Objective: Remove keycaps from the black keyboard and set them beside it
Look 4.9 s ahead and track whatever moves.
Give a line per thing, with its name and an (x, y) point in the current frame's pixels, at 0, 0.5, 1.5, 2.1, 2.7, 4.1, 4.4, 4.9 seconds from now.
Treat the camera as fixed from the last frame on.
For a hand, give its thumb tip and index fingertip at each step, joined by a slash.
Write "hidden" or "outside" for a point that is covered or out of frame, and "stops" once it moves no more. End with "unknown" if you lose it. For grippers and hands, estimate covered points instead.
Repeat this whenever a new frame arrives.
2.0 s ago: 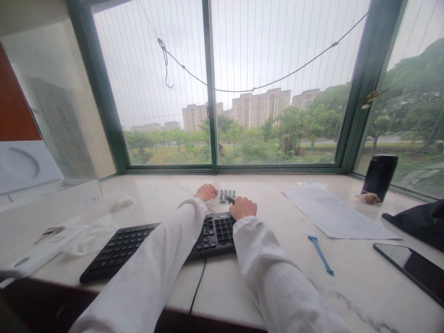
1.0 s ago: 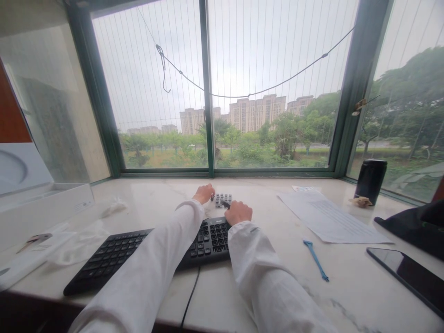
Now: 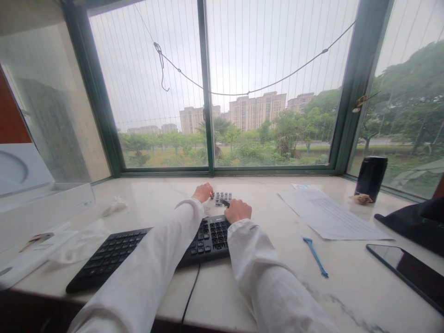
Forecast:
black pen-shaped prying tool: (225, 203) (225, 202) (226, 202) (225, 192) (229, 200) (222, 200) (201, 210) (224, 202)
left hand: (211, 193)/(212, 195) (212, 197)/(211, 197) (210, 194)/(209, 194) (208, 232)/(205, 225) (206, 238)/(205, 235) (203, 237)/(204, 235) (201, 236)/(202, 235) (204, 238)/(204, 235)
right hand: (231, 208)/(232, 209) (231, 209)/(231, 209) (230, 207)/(232, 208) (219, 192)/(221, 201) (219, 193)/(222, 207) (211, 197)/(215, 209) (190, 211)/(200, 223) (214, 199)/(217, 210)

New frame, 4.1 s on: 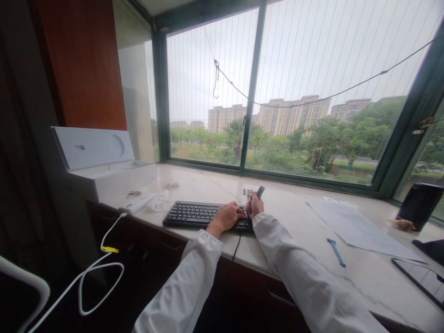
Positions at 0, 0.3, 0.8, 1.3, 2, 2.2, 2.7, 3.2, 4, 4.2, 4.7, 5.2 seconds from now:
black pen-shaped prying tool: (259, 193) (244, 197) (260, 196) (243, 197) (240, 205) (250, 197) (254, 199) (254, 197) (250, 197) stops
left hand: (244, 216)/(243, 216) (241, 215)/(241, 215) (245, 217)/(243, 215) (240, 216)/(240, 214) (238, 214)/(238, 213) (243, 216)/(242, 214) (240, 210)/(242, 210) (242, 209)/(243, 207) (243, 208)/(241, 205) stops
right hand: (250, 189)/(252, 199) (237, 195)/(242, 206) (252, 192)/(254, 200) (234, 197)/(241, 207) (230, 204)/(238, 214) (241, 193)/(245, 205) (252, 206)/(257, 205) (247, 206)/(248, 207) (243, 204)/(240, 207) (243, 204)/(240, 207) (243, 206)/(239, 203) (242, 206)/(239, 203)

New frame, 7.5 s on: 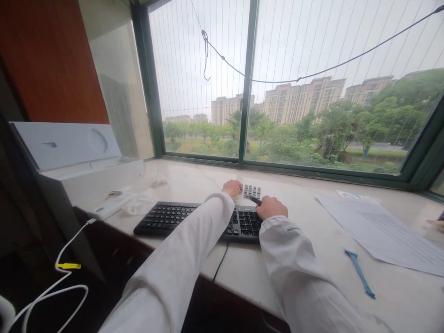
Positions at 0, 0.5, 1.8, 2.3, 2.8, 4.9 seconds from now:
black pen-shaped prying tool: (255, 200) (257, 196) (249, 185) (246, 185) (243, 181) (252, 188)
left hand: (241, 193)/(242, 190) (238, 189)/(237, 187) (227, 208)/(227, 208) stops
right hand: (260, 207)/(262, 206) (257, 201)/(262, 203) (238, 182)/(241, 190) (238, 183)/(240, 191) (234, 178)/(240, 190) (243, 184)/(243, 191)

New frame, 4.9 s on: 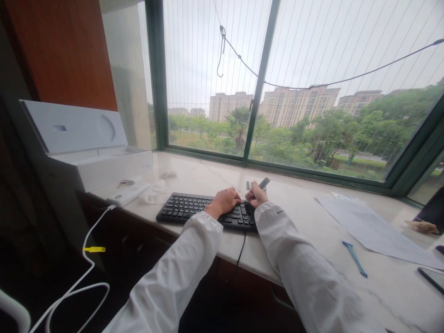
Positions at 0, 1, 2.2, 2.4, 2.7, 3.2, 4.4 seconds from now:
black pen-shaped prying tool: (263, 185) (248, 182) (245, 183) (245, 182) (243, 183) (255, 180) (236, 181)
right hand: (254, 181)/(255, 187) (239, 179)/(242, 191) (237, 180)/(241, 192) (238, 179)/(240, 191) (237, 180)/(239, 192) (248, 176)/(248, 186) (234, 178)/(231, 185)

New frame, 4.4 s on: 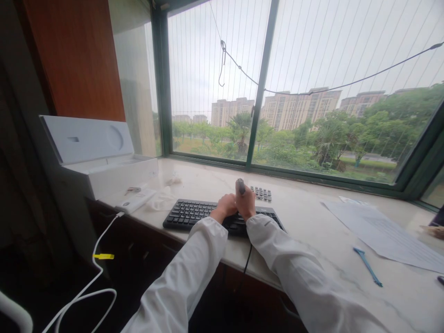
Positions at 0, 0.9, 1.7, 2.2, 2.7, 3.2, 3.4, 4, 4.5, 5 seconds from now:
black pen-shaped prying tool: (241, 187) (259, 191) (254, 190) (278, 198) (277, 204) (276, 205) (273, 206) stops
small black keycap: hidden (245, 207) (245, 198) (239, 195) (242, 194) (246, 190) (247, 189) (249, 186) stops
left hand: (241, 206)/(238, 205) (246, 207)/(247, 207) (246, 199)/(245, 198) (242, 198)/(242, 195) (243, 195)/(243, 194) (248, 186)/(247, 186) stops
right hand: (239, 183)/(235, 190) (253, 197)/(256, 202) (247, 196)/(248, 200) (277, 202)/(280, 205) (281, 207)/(283, 209) (283, 210)/(284, 210) (282, 210)/(282, 210) stops

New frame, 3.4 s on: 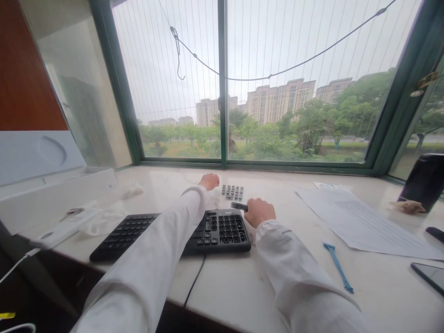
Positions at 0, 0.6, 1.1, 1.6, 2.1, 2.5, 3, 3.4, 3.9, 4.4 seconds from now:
black pen-shaped prying tool: (240, 206) (237, 208) (237, 208) (237, 207) (238, 207) (240, 203) (246, 189) (218, 200) (232, 181) (223, 186)
small black keycap: (213, 190) (220, 186) (220, 186) (220, 185) (220, 185) (220, 186) (220, 186) hidden hidden hidden
left hand: (218, 186)/(218, 186) (221, 187)/(221, 185) (220, 186)/(220, 185) (220, 187)/(222, 186) (220, 186)/(222, 185) (217, 184)/(218, 181) (200, 206)/(202, 206) (204, 230)/(205, 221) (202, 219)/(203, 220) (204, 218)/(207, 219)
right hand: (248, 211)/(250, 210) (246, 211)/(247, 210) (246, 211)/(247, 210) (245, 211)/(247, 210) (245, 211)/(247, 209) (250, 207)/(250, 208) (238, 189)/(238, 196) (211, 192)/(209, 203) (222, 176)/(224, 188) (213, 187)/(219, 197)

